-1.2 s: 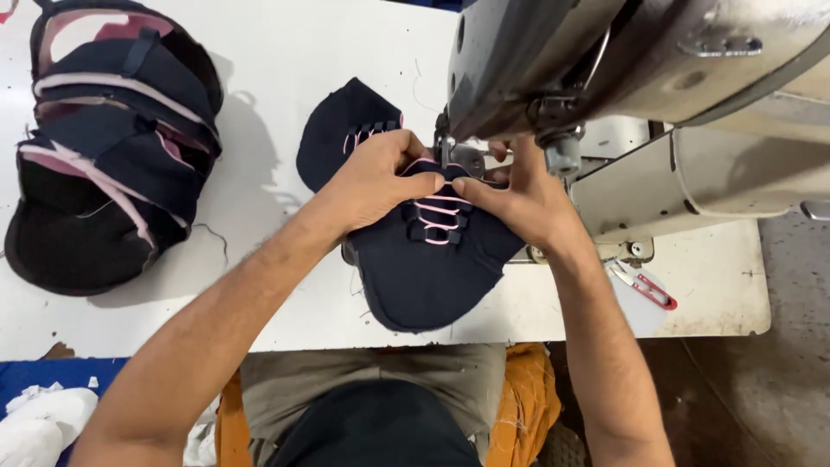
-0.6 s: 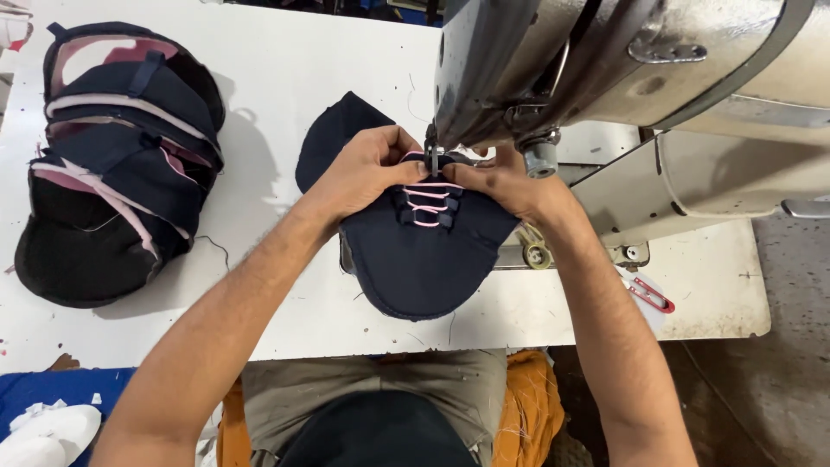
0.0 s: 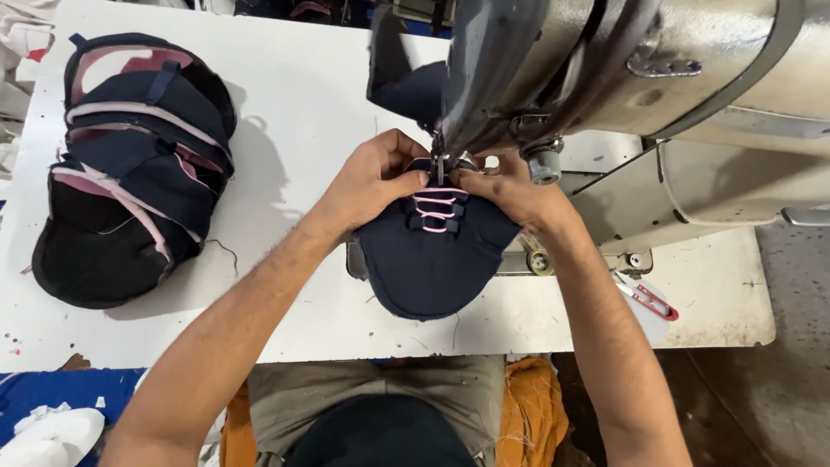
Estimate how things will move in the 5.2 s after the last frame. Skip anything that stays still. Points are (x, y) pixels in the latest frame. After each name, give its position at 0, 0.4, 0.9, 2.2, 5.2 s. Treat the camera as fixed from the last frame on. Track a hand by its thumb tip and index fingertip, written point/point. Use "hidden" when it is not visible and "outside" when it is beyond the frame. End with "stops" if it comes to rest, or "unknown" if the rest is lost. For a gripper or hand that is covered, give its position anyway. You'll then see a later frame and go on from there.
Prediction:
navy shoe upper with pink laces: (432, 236) (430, 232) (435, 231) (412, 154) (412, 154)
navy shoe upper with pink laces: (406, 80) (406, 80) (406, 80) (439, 48) hidden
navy shoe upper with loose pink lace: (123, 227) (123, 227) (123, 227) (123, 227) (301, 314)
scissors with olive-yellow handles: (532, 246) (532, 246) (532, 246) (545, 214) (492, 266)
left hand: (422, 179)/(423, 157) (419, 174)/(420, 155) (420, 172)/(420, 153) outside/(418, 3) (296, 332)/(296, 307)
right hand: (465, 176)/(474, 150) (721, 211)/(793, 201) (691, 212)/(764, 206) (520, 232)/(521, 226) (800, 278)/outside

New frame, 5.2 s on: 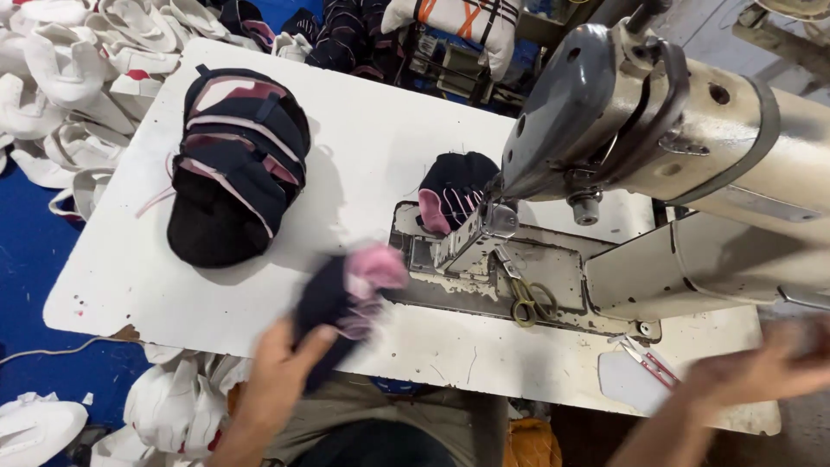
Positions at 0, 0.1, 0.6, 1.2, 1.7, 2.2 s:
navy shoe upper with loose pink lace: (345, 309) (412, 348) (423, 346) (433, 345) (419, 349) (438, 335)
left hand: (330, 331)/(330, 309) (386, 331)/(398, 309) (397, 323)/(408, 301) (445, 327)/(441, 323) (382, 304)/(381, 302) (433, 337)/(449, 327)
right hand: (787, 323)/(819, 322) (617, 323)/(605, 297) (450, 319)/(440, 301) (448, 335)/(436, 295) (458, 328)/(448, 307) (455, 327)/(449, 290)

